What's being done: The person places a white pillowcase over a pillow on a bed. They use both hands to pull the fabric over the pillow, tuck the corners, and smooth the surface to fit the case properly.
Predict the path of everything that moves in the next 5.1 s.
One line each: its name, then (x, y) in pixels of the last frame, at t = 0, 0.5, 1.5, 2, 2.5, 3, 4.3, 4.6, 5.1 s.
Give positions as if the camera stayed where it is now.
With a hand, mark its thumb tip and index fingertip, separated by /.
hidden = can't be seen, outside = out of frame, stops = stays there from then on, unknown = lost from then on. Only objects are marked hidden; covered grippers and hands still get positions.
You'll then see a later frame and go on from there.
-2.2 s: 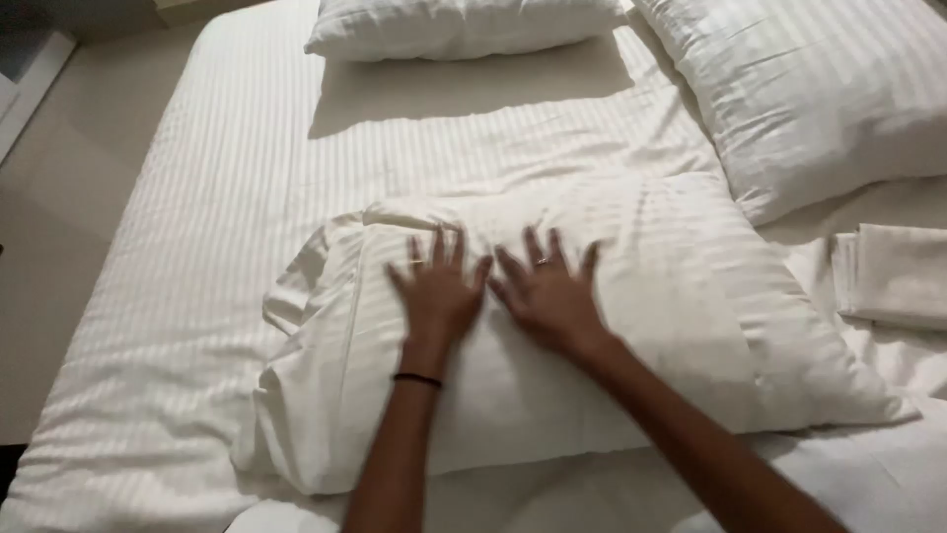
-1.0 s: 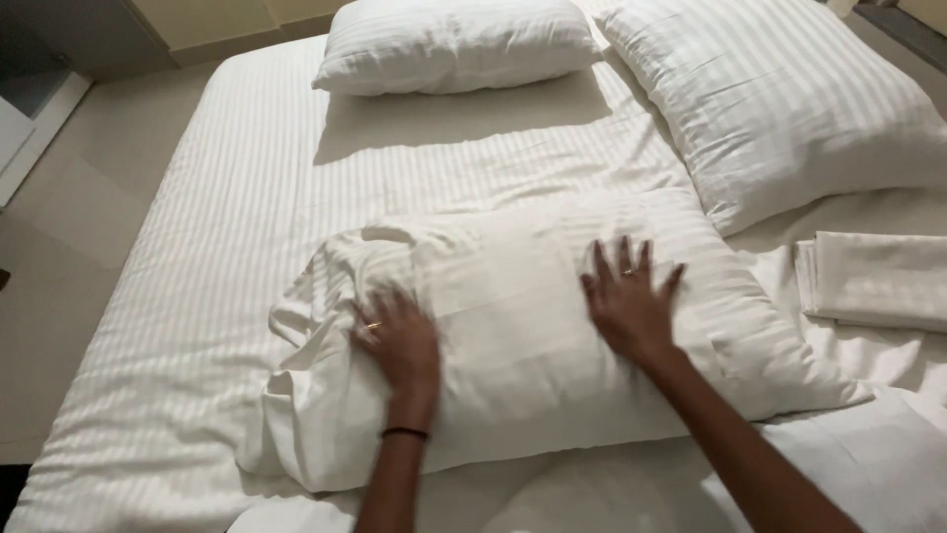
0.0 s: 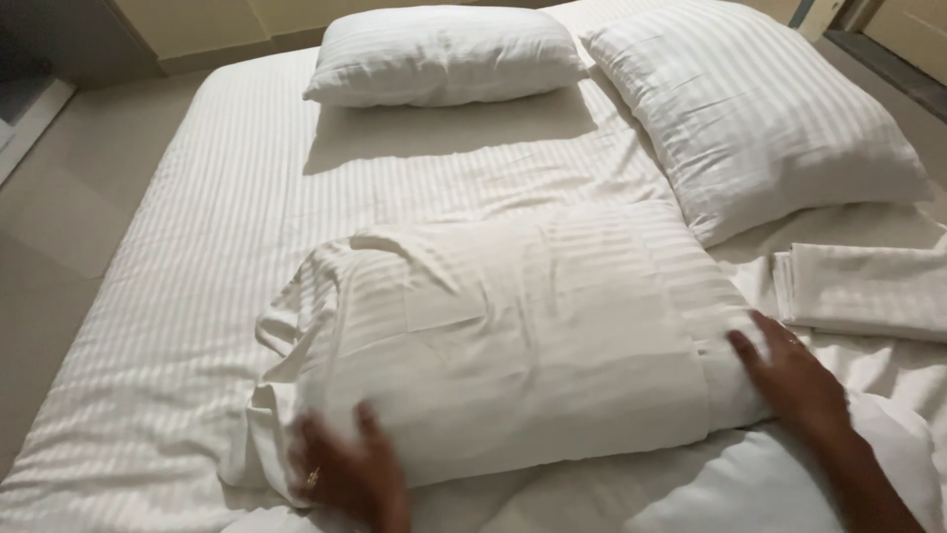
white striped pillow: (540, 341) (532, 330) (508, 300) (496, 290) (483, 301) (494, 316) (514, 251) (515, 261) (504, 263)
white pillowcase: (481, 352) (482, 336) (451, 306) (448, 293) (456, 315) (446, 333) (456, 294) (476, 298) (457, 297)
left hand: (363, 407)/(301, 418) (349, 431)/(367, 449) (496, 338)/(466, 300) (462, 319)/(454, 323) (473, 342)/(467, 344) (416, 271)/(382, 252) (439, 192)/(427, 196) (368, 218)/(358, 224) (269, 208)/(269, 221)
right hand: (734, 336)/(752, 309) (746, 310)/(776, 324) (582, 301)/(603, 293) (611, 245)/(597, 254) (645, 264)/(629, 276) (610, 224)/(612, 261) (557, 193)/(572, 207) (589, 183)/(602, 195) (584, 185)/(599, 194)

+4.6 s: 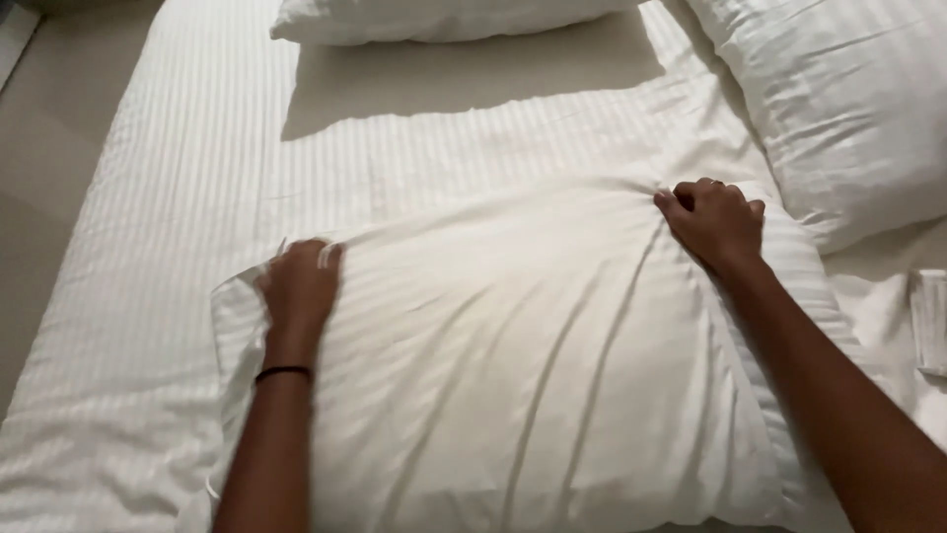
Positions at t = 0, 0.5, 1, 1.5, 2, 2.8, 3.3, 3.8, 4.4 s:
white striped pillow: (547, 363) (535, 363) (522, 338) (507, 329) (529, 374) (534, 413) (532, 405) (514, 409) (532, 407)
white pillowcase: (488, 363) (462, 364) (461, 338) (451, 334) (468, 375) (455, 425) (462, 434) (482, 448) (494, 457)
left hand: (339, 247)/(329, 250) (201, 235)/(205, 250) (233, 162)/(228, 167) (282, 208)/(284, 212) (534, 338)/(484, 287) outside outside outside (818, 532)/(765, 469)
right hand: (657, 198)/(673, 213) (650, 202)/(670, 212) (654, 196)/(671, 210) (640, 199)/(660, 217) (658, 206)/(676, 214) outside/(782, 462) outside/(864, 413) outside/(850, 435) (827, 393)/(837, 367)

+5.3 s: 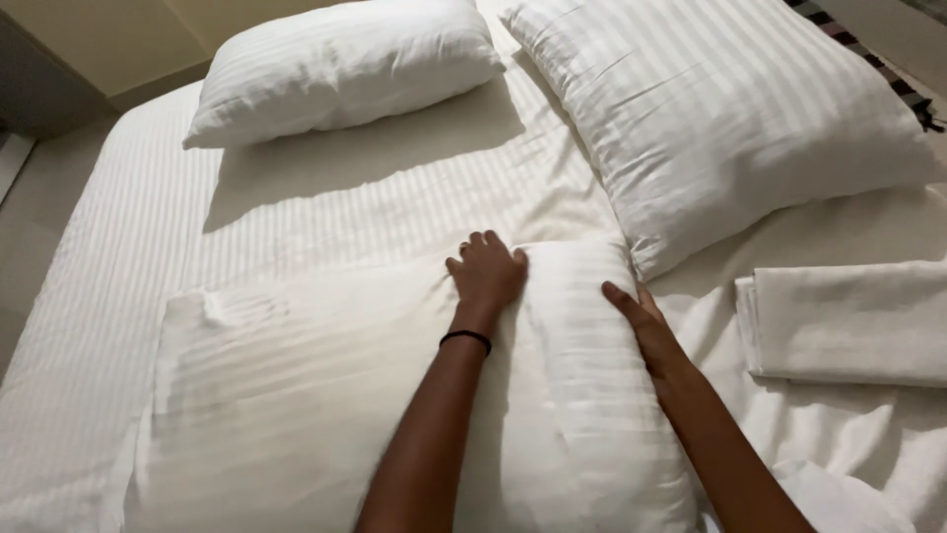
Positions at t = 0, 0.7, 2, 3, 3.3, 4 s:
white striped pillow: (414, 392) (428, 380) (411, 426) (364, 413) (394, 408) (346, 427)
white pillowcase: (348, 400) (350, 384) (348, 440) (322, 439) (349, 437) (325, 432)
left hand: (519, 251)/(494, 243) (523, 218)/(511, 243) (559, 463)/(523, 412) (611, 500)/(608, 503) (607, 525)/(598, 523) outside/(170, 525)
right hand: (606, 287)/(610, 275) (608, 314)/(592, 271) (617, 339)/(647, 334) (613, 482)/(617, 474) (617, 442)/(604, 417) (572, 485)/(600, 470)

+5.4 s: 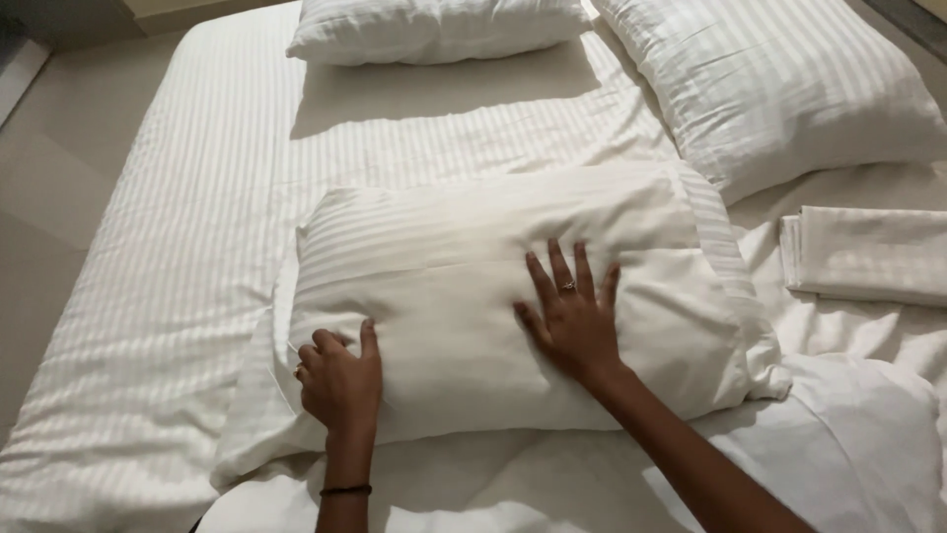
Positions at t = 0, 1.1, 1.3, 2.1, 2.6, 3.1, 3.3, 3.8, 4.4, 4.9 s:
left hand: (369, 324)/(339, 346) (321, 326)/(312, 332) (316, 323)/(309, 332) (394, 363)/(376, 354) (382, 439)/(377, 444) (432, 308)/(414, 288) (444, 238)/(414, 231) (438, 228)/(415, 222) (422, 223)/(420, 229) (415, 217)/(412, 221)

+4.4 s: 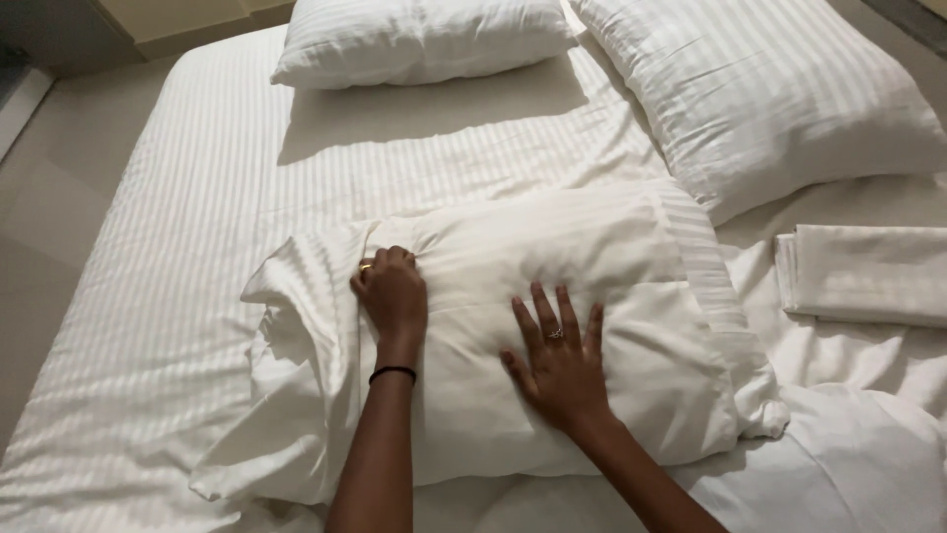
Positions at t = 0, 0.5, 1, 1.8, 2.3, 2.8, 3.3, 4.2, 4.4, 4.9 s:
white striped pillow: (511, 335) (511, 333) (510, 333) (520, 337) (522, 342) (523, 324) (554, 261) (525, 305) (516, 308) (524, 320)
white pillowcase: (476, 341) (477, 339) (476, 339) (487, 342) (494, 343) (481, 333) (510, 275) (494, 307) (497, 310) (489, 326)
left hand: (408, 254)/(407, 260) (401, 250)/(398, 253) (393, 239)/(393, 241) (358, 368)/(334, 335) (178, 456)/(166, 460) (333, 433)/(357, 425) (190, 200)/(227, 211) (463, 298)/(460, 305) (486, 289)/(489, 298) (439, 352)/(437, 349)
right hand: (504, 352)/(517, 297) (504, 353)/(517, 297) (503, 353)/(516, 298) (602, 394)/(607, 334) (611, 389)/(619, 333) (727, 315)/(752, 330) unknown

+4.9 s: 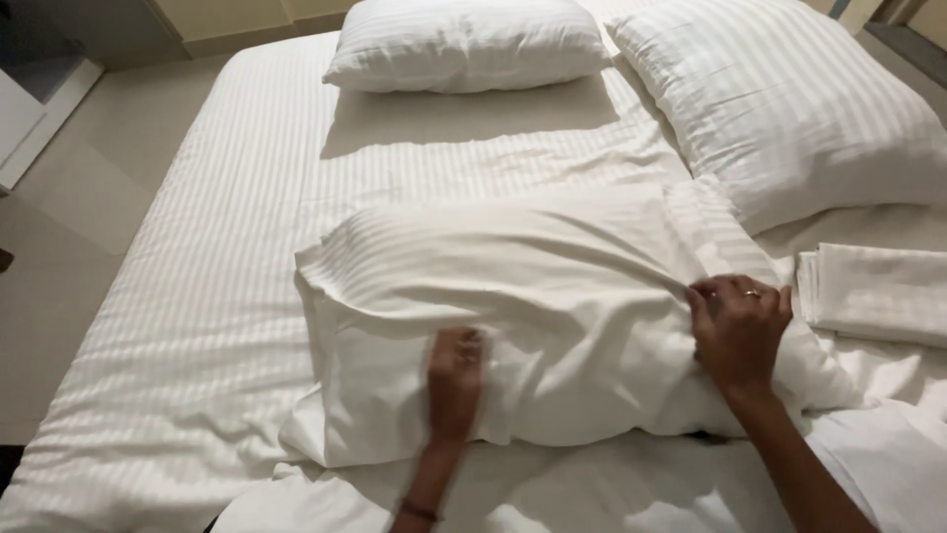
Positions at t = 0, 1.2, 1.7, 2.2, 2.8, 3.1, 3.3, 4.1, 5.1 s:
white pillowcase: (525, 321) (524, 324) (524, 322) (522, 321) (519, 315) (521, 305) (522, 299) (523, 303) (526, 289)
left hand: (477, 341)/(475, 339) (393, 313)/(373, 297) (431, 246)/(425, 253) (453, 237)/(424, 226) (442, 206)/(428, 205) (431, 190)/(425, 193) (435, 177)/(429, 181) (460, 192)/(451, 202) (471, 185)/(463, 187)
right hand: (687, 298)/(698, 293) (566, 287)/(567, 273) (579, 222)/(586, 220) (599, 219)/(604, 212) (584, 205)/(592, 206) (590, 185)/(598, 188) (602, 180)/(611, 185) (607, 191)/(617, 197) (609, 190)/(618, 194)

